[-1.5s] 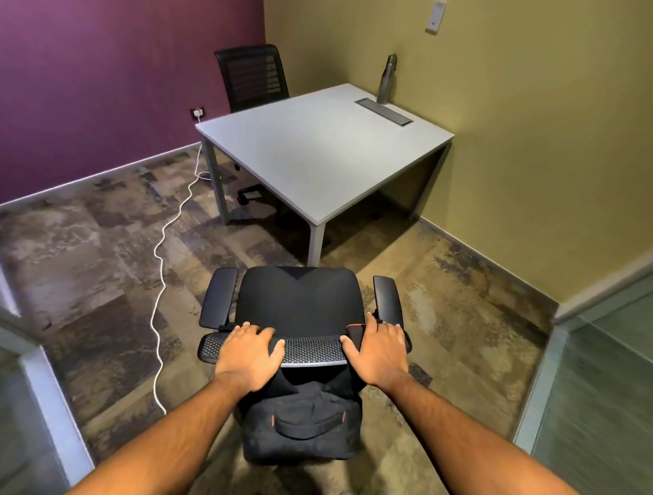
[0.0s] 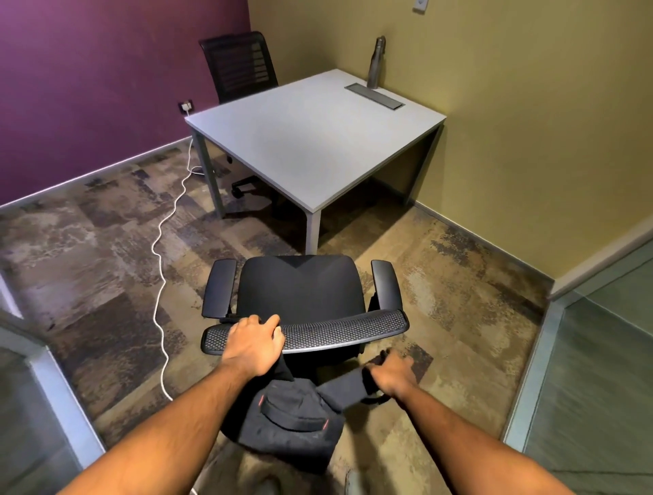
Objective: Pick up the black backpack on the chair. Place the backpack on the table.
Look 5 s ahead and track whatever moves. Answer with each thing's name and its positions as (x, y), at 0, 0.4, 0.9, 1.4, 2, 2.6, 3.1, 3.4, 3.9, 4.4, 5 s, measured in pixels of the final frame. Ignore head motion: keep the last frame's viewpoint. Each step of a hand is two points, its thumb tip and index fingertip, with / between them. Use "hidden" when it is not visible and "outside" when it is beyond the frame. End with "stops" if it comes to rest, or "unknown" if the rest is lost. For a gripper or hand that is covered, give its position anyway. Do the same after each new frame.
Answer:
black Lenovo backpack: (288, 421) (281, 406) (279, 408) (283, 405) (267, 443) (261, 460) (325, 466) (412, 483) (569, 479) (614, 378) (607, 251)
left hand: (277, 328)/(274, 323) (280, 325)/(273, 322) (276, 319)/(272, 315) (243, 315)/(241, 313) (197, 355)/(197, 358) (269, 403)/(278, 408) (338, 400)/(325, 411) (405, 407)/(386, 422) (517, 400)/(502, 408) (566, 331)/(554, 334) (567, 242)/(553, 247)
right hand: (368, 364)/(386, 356) (304, 395)/(301, 393) (286, 397)/(297, 402) (286, 383)/(298, 393) (273, 396)/(287, 405) (283, 417)/(294, 420) (342, 418)/(349, 425) (406, 427)/(415, 440) (520, 410)/(523, 416) (568, 336)/(577, 345) (570, 244)/(579, 247)

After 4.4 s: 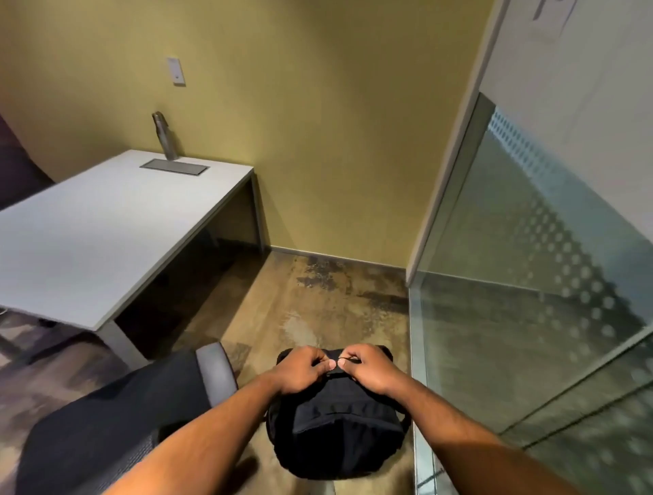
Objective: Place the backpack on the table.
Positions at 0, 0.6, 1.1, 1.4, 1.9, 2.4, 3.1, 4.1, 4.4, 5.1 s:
black Lenovo backpack: (337, 421) (336, 314) (322, 261) (310, 234) (278, 204) (257, 167) (226, 122) (204, 130) (206, 134) (208, 138)
left hand: (333, 363)/(318, 375) (332, 262)/(323, 271) (319, 209)/(315, 213) (301, 187)/(299, 191) (265, 151)/(261, 159) (243, 111)/(236, 119) (207, 61)/(206, 71) (192, 73)/(190, 82) (196, 80)/(194, 86) (195, 91)/(194, 88)
right hand: (340, 364)/(343, 374) (335, 262)/(338, 263) (322, 210)/(326, 210) (303, 188)/(308, 190) (265, 154)/(271, 156) (241, 117)/(246, 119) (210, 66)/(213, 70) (196, 76)/(199, 79) (197, 80)/(201, 88) (197, 90)/(199, 89)

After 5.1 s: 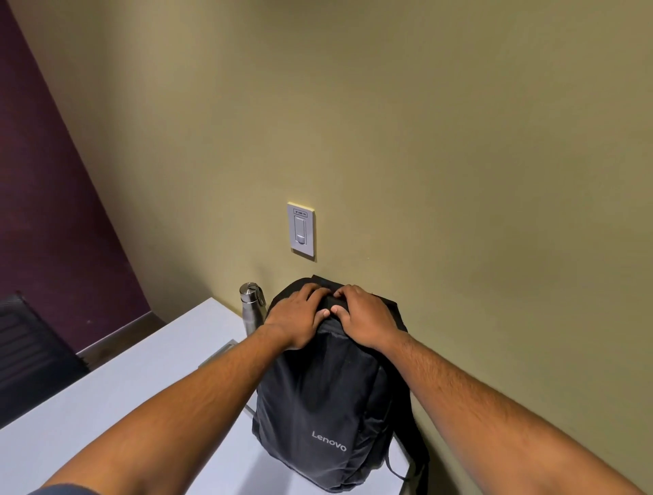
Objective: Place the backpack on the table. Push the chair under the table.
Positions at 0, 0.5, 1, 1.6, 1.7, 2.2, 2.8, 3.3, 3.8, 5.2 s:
left hand: (328, 309)/(326, 289) (325, 353)/(313, 310) (337, 455)/(311, 393) outside outside unknown
right hand: (333, 305)/(339, 293) (344, 337)/(354, 295) (386, 438)/(394, 376) outside outside unknown

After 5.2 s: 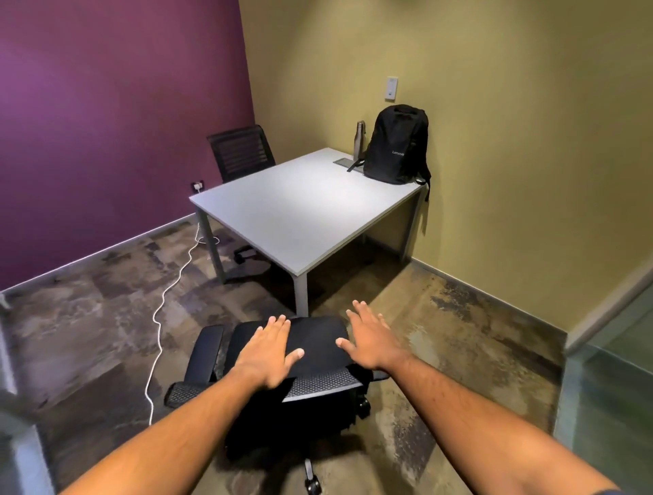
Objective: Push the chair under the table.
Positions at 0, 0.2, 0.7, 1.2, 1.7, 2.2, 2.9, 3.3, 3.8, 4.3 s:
black mesh-back office chair: (294, 373) (294, 373) (294, 373) (261, 388) (274, 425) (321, 478) (371, 443) (388, 405) (431, 361) (462, 321)
left hand: (300, 347)/(285, 317) (254, 366)/(242, 335) (237, 385)/(230, 362) (241, 403)/(239, 395) (265, 445)/(268, 436) outside/(306, 487) (343, 447)/(335, 441) (366, 409)/(361, 400) (411, 360)/(396, 357) (447, 321)/(429, 321)
right hand: (339, 336)/(351, 306) (305, 357)/(320, 326) (282, 375)/(302, 353) (278, 398)/(312, 403) (304, 438)/(336, 446) outside (387, 466)/(414, 492) (404, 423)/(427, 444) (444, 372)/(463, 392) (476, 332)/(495, 350)

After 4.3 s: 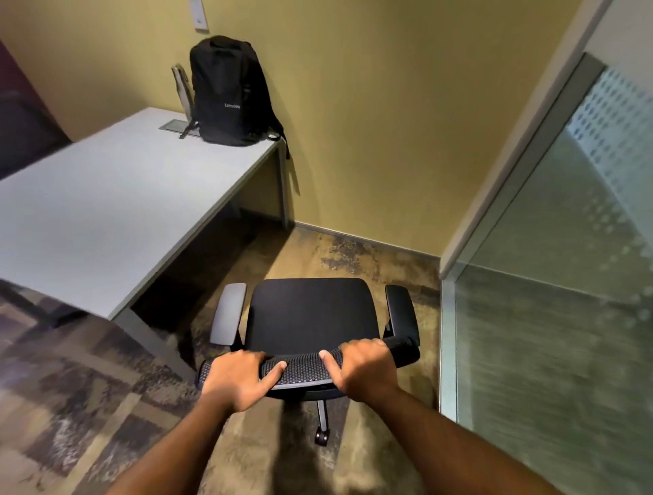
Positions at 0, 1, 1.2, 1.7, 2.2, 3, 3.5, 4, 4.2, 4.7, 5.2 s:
black mesh-back office chair: (309, 343) (321, 226) (323, 214) (318, 194) (293, 176) (272, 157) (246, 157) (239, 164) (240, 161) (243, 157) (246, 155)
left hand: (284, 361)/(272, 356) (315, 241)/(298, 256) (319, 228)/(303, 247) (317, 206)/(307, 225) (298, 184)/(291, 203) (266, 166)/(258, 182) (238, 164)/(230, 180) (231, 171)/(221, 184) (231, 169)/(221, 182) (225, 164)/(224, 182) (190, 126)/(165, 131)
right hand: (328, 350)/(353, 365) (338, 225)/(350, 231) (338, 212)/(347, 218) (328, 190)/(333, 195) (302, 169)/(304, 175) (271, 153)/(277, 161) (246, 153)/(255, 160) (242, 160)/(245, 164) (241, 157)/(246, 163) (237, 151)/(244, 161) (205, 114)/(195, 106)

